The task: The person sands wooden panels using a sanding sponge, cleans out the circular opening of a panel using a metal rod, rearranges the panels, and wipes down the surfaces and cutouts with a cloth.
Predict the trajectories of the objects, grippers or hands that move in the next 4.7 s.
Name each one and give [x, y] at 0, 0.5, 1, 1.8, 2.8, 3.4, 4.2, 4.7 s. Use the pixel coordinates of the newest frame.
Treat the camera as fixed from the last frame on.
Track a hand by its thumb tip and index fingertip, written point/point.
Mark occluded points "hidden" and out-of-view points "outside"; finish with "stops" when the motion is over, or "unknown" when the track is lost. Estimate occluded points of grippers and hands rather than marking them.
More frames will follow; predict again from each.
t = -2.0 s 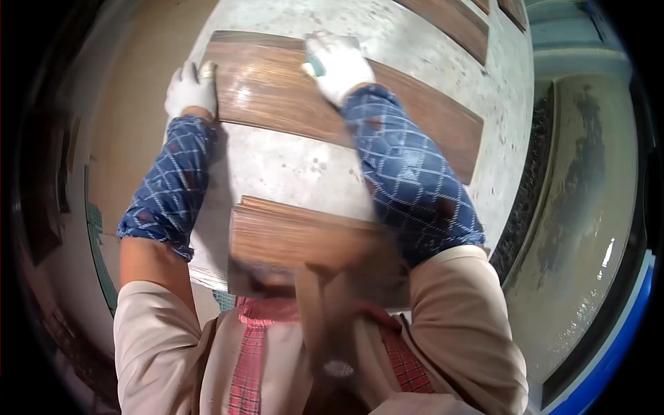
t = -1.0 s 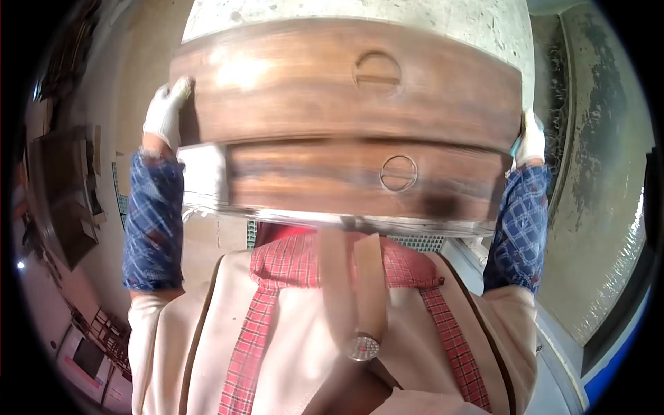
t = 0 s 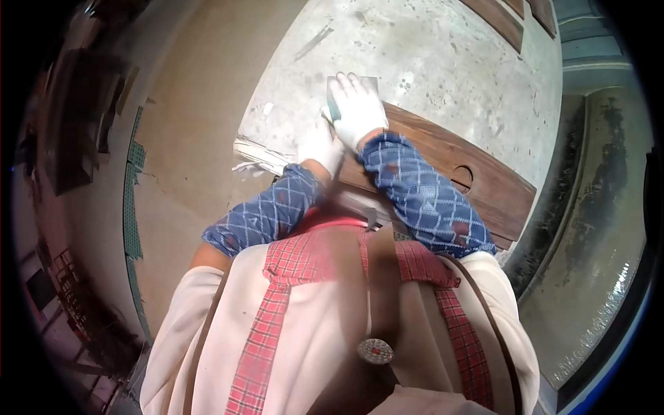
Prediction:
teal sanding sponge: [344, 95] [403, 122] [402, 134] [393, 119] [483, 166] [485, 208] [341, 218] [330, 166]
wooden panel with round cutout: [436, 171] [416, 166] [418, 162] [418, 160] [427, 173] [413, 167] [432, 165] [422, 162]
left hand: [345, 130]/[327, 113] [354, 137]/[321, 116] [359, 135]/[325, 113] [357, 131]/[326, 113] [328, 127]/[315, 112] [306, 121]/[293, 107] [317, 129]/[303, 108] [316, 180]/[335, 145]
right hand: [331, 108]/[336, 83] [394, 136]/[398, 111] [391, 146]/[394, 121] [380, 123]/[384, 100] [477, 162]/[487, 152] [472, 212]/[488, 197] [348, 231]/[345, 206] [419, 147]/[429, 129]

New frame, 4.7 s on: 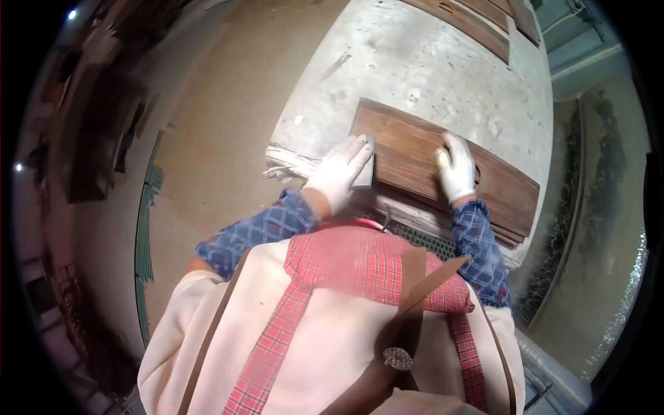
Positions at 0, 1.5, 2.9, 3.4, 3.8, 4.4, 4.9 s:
teal sanding sponge: [363, 166] [373, 160] [215, 257] [163, 222] [160, 150] [205, 50] [259, 12]
wooden panel with round cutout: [441, 166] [451, 160] [499, 145] stops
left hand: [350, 180]/[368, 146] [360, 171]/[375, 142] [219, 261]/[210, 247] [163, 225]/[160, 217] [162, 150]/[166, 141] [201, 54]/[207, 49] [257, 12]/[261, 10]
right hand: [438, 150]/[445, 136] [430, 156]/[451, 134] [387, 118]/[419, 105] [301, 77]/[325, 60] [308, 94]/[330, 74] [311, 75]/[342, 67] [376, 8]/[401, 12]

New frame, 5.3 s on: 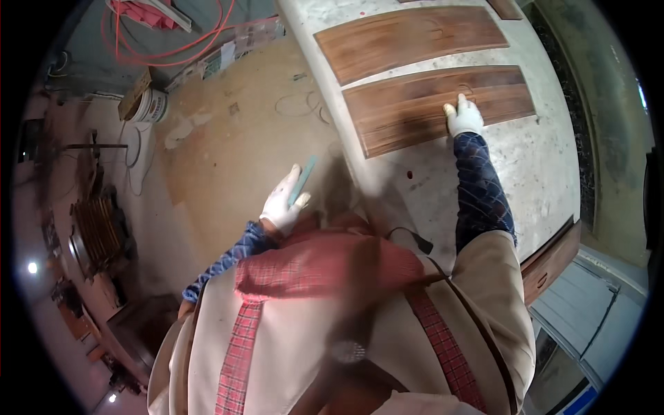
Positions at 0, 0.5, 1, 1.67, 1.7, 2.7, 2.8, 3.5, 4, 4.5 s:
teal sanding sponge: [302, 181] [370, 142] [377, 135] [348, 141] [350, 139] [376, 198] [386, 201] [484, 141] [448, 155] [488, 95]
wooden panel with round cutout: [441, 106] [434, 138] [438, 137] [432, 133] [432, 133] [443, 132] [443, 132] [449, 129] stops
left hand: [307, 196]/[296, 168] [371, 157]/[381, 136] [376, 144]/[379, 128] [354, 146]/[348, 131] [355, 148]/[350, 131] [357, 189]/[364, 185] [380, 188]/[385, 185] [400, 127]/[394, 102] [397, 127]/[391, 101] [401, 132]/[393, 106]
right hand: [446, 106]/[460, 96] [437, 143]/[451, 131] [434, 143]/[450, 131] [430, 141]/[444, 122] [431, 141]/[445, 123] [405, 182]/[403, 158] [393, 213]/[382, 180] [480, 149]/[489, 134] [443, 159]/[447, 141] [489, 91]/[492, 86]

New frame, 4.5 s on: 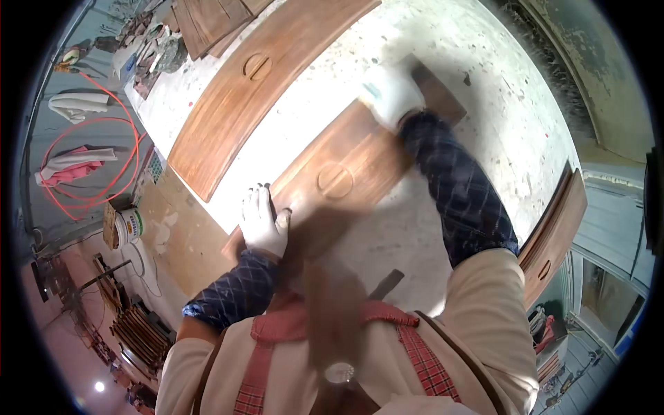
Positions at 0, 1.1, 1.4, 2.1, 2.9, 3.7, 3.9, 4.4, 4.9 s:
teal sanding sponge: [378, 91] [409, 138] [356, 190] [347, 206] [370, 257] [503, 296] [499, 295] [467, 311] [371, 259]
wooden panel with round cutout: [342, 171] [343, 168] [345, 162] [334, 166] [383, 230] [535, 257] [537, 255] [545, 264] [545, 264]
wooden panel with round cutout: [249, 83] [249, 83] [249, 83] [249, 83] [249, 83] [249, 83] [249, 83] [256, 79] [273, 99]
left hand: [285, 211]/[264, 188] [284, 206]/[264, 182] [279, 208]/[259, 186] [289, 201]/[266, 178] [304, 303]/[309, 277] [426, 313]/[431, 308] [371, 252]/[370, 237] [197, 156]/[186, 166] [253, 133]/[236, 122]
right hand: [376, 85]/[379, 75] [392, 149]/[406, 125] [352, 202]/[352, 175] [339, 215]/[344, 199] [384, 273]/[378, 259] [509, 306]/[520, 302] [501, 305]/[516, 301] [470, 313]/[471, 301] [376, 269]/[381, 255]

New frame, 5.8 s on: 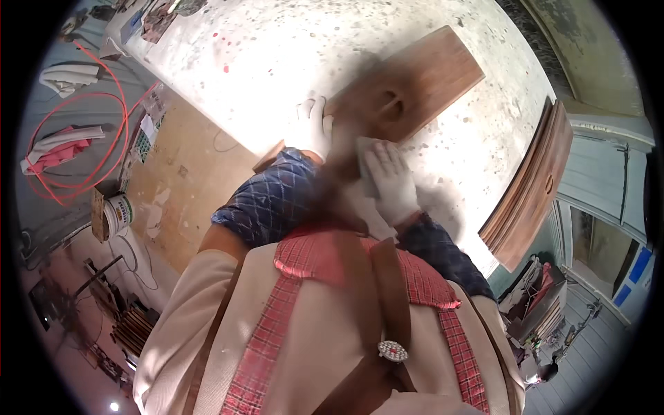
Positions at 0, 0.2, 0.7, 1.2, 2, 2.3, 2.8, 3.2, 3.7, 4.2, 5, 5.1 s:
teal sanding sponge: [373, 162] [403, 134] [390, 71] [352, 103] [376, 81] [318, 175] [348, 173] [454, 76] [391, 133] [360, 174] [288, 99] [288, 99]
wooden panel with round cutout: [379, 109] [387, 110] [397, 96] [401, 91] [370, 121] [370, 123] [378, 122] [374, 115] [385, 106] [403, 106] [398, 78] [398, 78]
left hand: [327, 117]/[319, 98] [329, 120]/[322, 100] [324, 126]/[318, 106] [325, 120]/[318, 102] [265, 242]/[247, 233] [265, 235]/[248, 226] [280, 215]/[278, 209] [288, 217]/[289, 213] [324, 196]/[325, 198] [264, 199]/[270, 190] [175, 62]/[159, 49] [172, 46]/[156, 32]
right hand: [373, 182]/[370, 150] [399, 143]/[398, 119] [390, 71]/[388, 56] [349, 103]/[347, 94] [357, 100]/[361, 83] [322, 181]/[315, 166] [345, 185]/[343, 173] [440, 82]/[447, 71] [385, 144]/[393, 117] [341, 193]/[351, 160] [271, 132]/[287, 89] [290, 132]/[301, 93]

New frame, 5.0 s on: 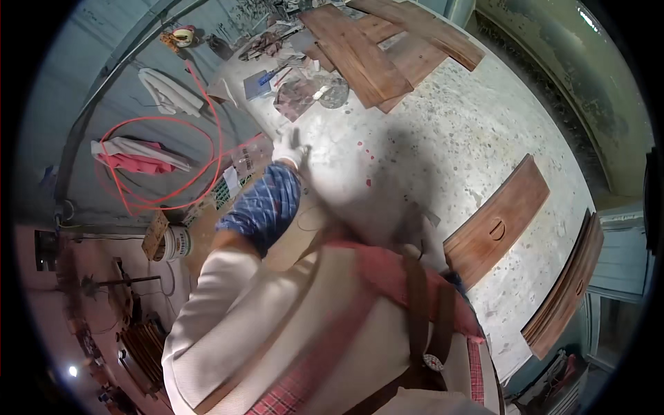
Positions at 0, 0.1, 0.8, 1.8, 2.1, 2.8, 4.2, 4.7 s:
wooden panel with round cutout: [496, 226] [496, 226] [496, 226] [496, 226] [490, 235] [488, 238] [489, 234] [484, 237]
stained pinkish cloth: [295, 98] [292, 98] [348, 117] [401, 172] [470, 254] [473, 267] [493, 230] [492, 267]
thin metal rod: hidden hidden hidden hidden hidden [471, 211] [499, 190] [492, 216]
left hand: [307, 147]/[292, 126] [303, 127]/[288, 106] [338, 116]/[354, 109] [318, 63]/[317, 60] [337, 88]/[344, 84] [452, 197]/[453, 197] [478, 174]/[482, 172] [473, 198]/[476, 198]
right hand: [402, 249]/[417, 215] [417, 252]/[429, 223] [357, 144]/[366, 125] [394, 191]/[404, 177] [468, 261]/[477, 259] [452, 278]/[459, 275] [473, 244]/[482, 235] [481, 284]/[483, 278]

